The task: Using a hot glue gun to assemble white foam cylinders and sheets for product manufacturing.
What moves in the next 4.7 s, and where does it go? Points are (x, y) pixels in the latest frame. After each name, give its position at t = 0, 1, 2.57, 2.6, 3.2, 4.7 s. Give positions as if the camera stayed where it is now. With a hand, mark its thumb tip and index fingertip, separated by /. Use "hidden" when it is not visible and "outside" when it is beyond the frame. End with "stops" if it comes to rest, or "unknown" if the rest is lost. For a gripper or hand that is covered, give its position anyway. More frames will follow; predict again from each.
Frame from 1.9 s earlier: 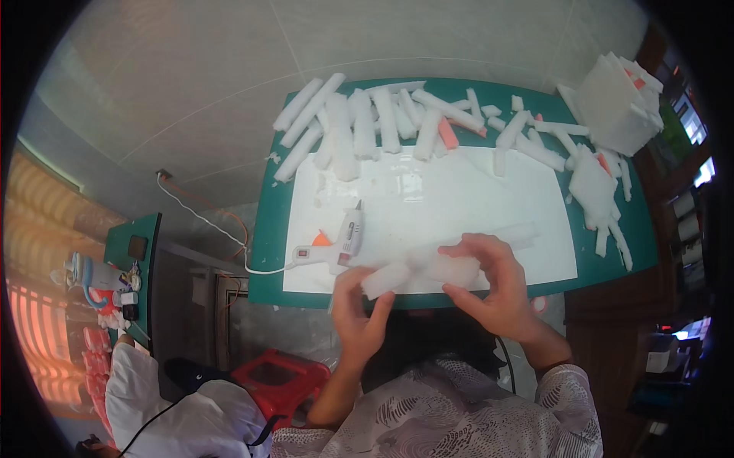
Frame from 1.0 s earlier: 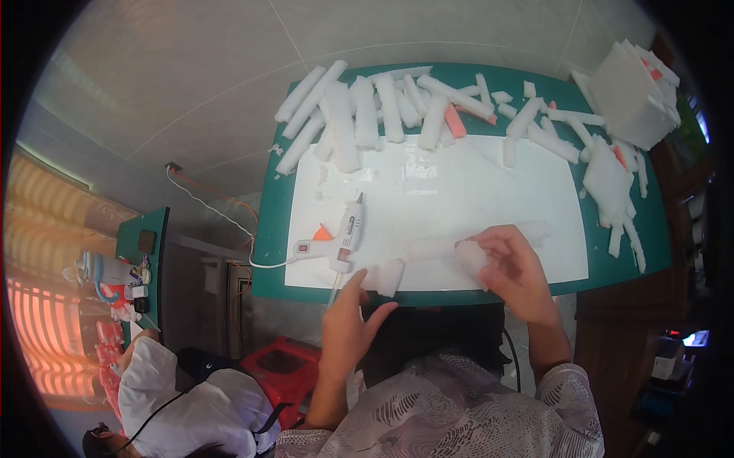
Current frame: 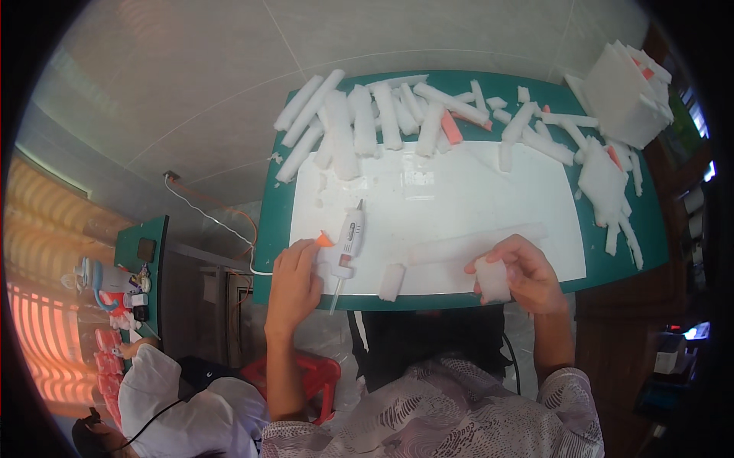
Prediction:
white hot glue gun: (350, 238) (393, 290) (407, 297) (409, 297) (413, 296) (417, 292)
short white foam block: (492, 281) (458, 252) (463, 254) (462, 255) (465, 254) (471, 251)
left hand: (311, 277)/(317, 247) (347, 309)/(368, 272) (367, 305)/(378, 284) (365, 306)/(379, 283) (372, 309)/(386, 286) (398, 324)/(407, 288)
right hand: (506, 273)/(485, 261) (459, 266)/(465, 243) stops

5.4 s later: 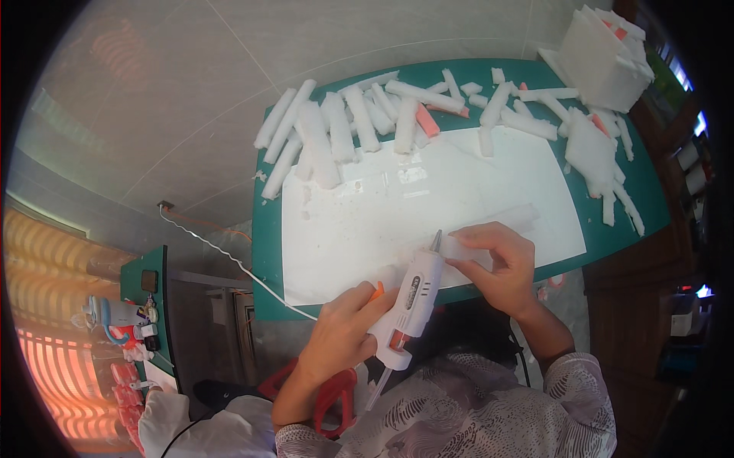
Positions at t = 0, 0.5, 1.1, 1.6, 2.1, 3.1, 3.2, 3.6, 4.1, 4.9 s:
white hot glue gun: (413, 298) (410, 301) (416, 309) (418, 309) (421, 308) (429, 320) (430, 319) (424, 321) (419, 319) (419, 316)
short white foam block: (460, 248) (459, 250) (465, 251) (467, 259) (469, 260) (470, 263) (470, 263) (467, 262) stops
left hand: (382, 330)/(389, 293) (358, 332)/(385, 291) (370, 329)/(395, 294) (371, 331)/(397, 294) (361, 325)/(396, 293) (372, 329)/(405, 303) (375, 334)/(410, 304) (372, 342)/(407, 306) stops
right hand: (453, 260)/(460, 241) (460, 272)/(461, 242) (470, 259)/(456, 241) (469, 267)/(460, 248) stops

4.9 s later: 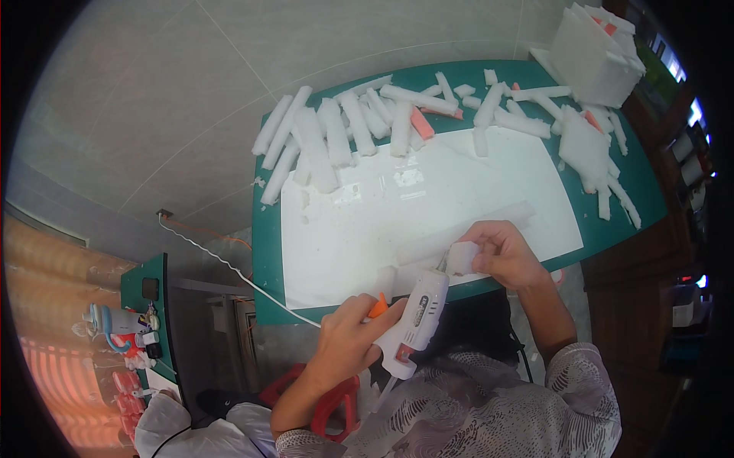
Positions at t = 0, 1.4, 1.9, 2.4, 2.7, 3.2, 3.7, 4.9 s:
white hot glue gun: (420, 315) (424, 314) (423, 313) (424, 314) (422, 314) (422, 312) (344, 257) (324, 235)
short white foam block: (462, 258) (464, 261) (463, 261) (461, 262) (459, 260) (463, 258) (476, 254) (560, 219)
left hand: (373, 340)/(405, 301) (361, 319)/(390, 303) (356, 320)/(386, 305) (360, 320)/(390, 307) (360, 321)/(389, 305) (367, 331)/(396, 304) (322, 300)/(327, 258) (449, 250)/(459, 213)
right hand: (470, 265)/(457, 248) (466, 266)/(457, 251) (464, 269)/(457, 254) (463, 268)/(455, 255) (461, 266)/(454, 252) (462, 266)/(455, 248) (482, 265)/(474, 247) (571, 219)/(567, 206)

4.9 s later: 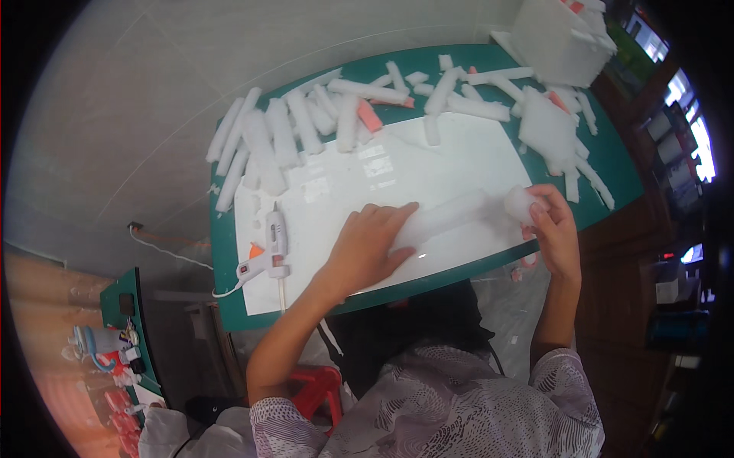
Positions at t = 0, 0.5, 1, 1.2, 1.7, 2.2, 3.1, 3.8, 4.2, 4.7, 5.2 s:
short white foam block: (521, 206) (512, 210) (496, 203) (490, 203) (486, 207) (484, 209) (492, 197) (495, 200) (486, 209) (486, 221) (486, 221)
long white foam strip: (427, 221) (404, 186) (391, 193) stops
long white foam strip: hidden (429, 226) (432, 225) (431, 225) (430, 225) (431, 225) (438, 228) (440, 240) (433, 240) (387, 240) (387, 240)
left hand: (402, 245)/(409, 207) (391, 216)/(402, 187) (415, 245)/(434, 224) (411, 247)/(432, 227) (411, 248)/(433, 227) (413, 248)/(435, 226) (417, 242)/(434, 223) (412, 239)/(430, 227) (407, 242)/(424, 231) (359, 238)/(372, 213) (345, 292)/(326, 262)
right hand: (532, 205)/(528, 192) (509, 231)/(506, 203) (503, 218)/(494, 199) (499, 216)/(489, 197) (495, 218)/(486, 201) (494, 220)/(484, 203) (506, 206)/(483, 162) (517, 204)/(496, 181) (509, 214)/(490, 191) (513, 217)/(503, 197) (422, 257)/(405, 243)

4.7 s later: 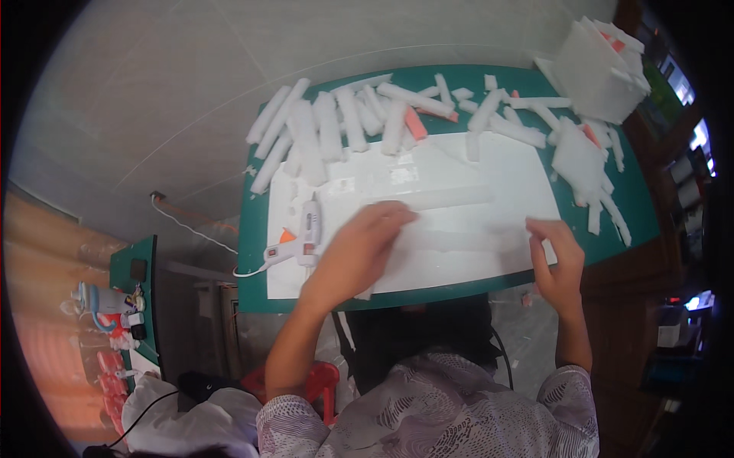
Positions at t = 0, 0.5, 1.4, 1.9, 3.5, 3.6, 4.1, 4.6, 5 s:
white hot glue gun: (309, 230) (309, 230) (309, 230) (316, 233) (388, 278) (389, 278) (389, 278) (400, 277) (403, 277)
short white foam block: (365, 293) (363, 273) (452, 241) (447, 231) (431, 237) (431, 236) (432, 234) stops
left hand: (393, 238)/(410, 215) (369, 289)/(355, 258) (272, 259)/(272, 232) (295, 260)/(299, 237) (370, 295)/(367, 273) (374, 296)/(370, 273) (379, 302)/(374, 275) (394, 299)/(382, 273) (394, 298)/(384, 274)
right hand: (538, 238)/(532, 218) (449, 265)/(436, 249) (459, 249)/(446, 224) (453, 241)/(442, 220) (430, 252)/(436, 226) (433, 252)/(437, 226) (439, 244)/(439, 222) stops

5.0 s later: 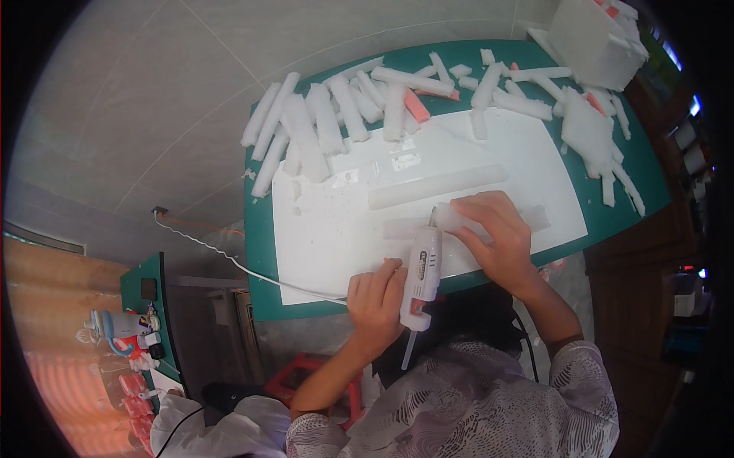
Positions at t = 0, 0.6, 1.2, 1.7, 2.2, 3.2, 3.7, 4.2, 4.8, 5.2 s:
left hand: (415, 291)/(402, 268) (395, 279)/(399, 268) (385, 278)/(391, 269) (382, 278)/(391, 268) (380, 275)/(389, 266) (380, 277)/(387, 270) (392, 281)/(387, 272) (390, 281)/(388, 271) (377, 287)/(384, 272) (379, 288)/(388, 272)

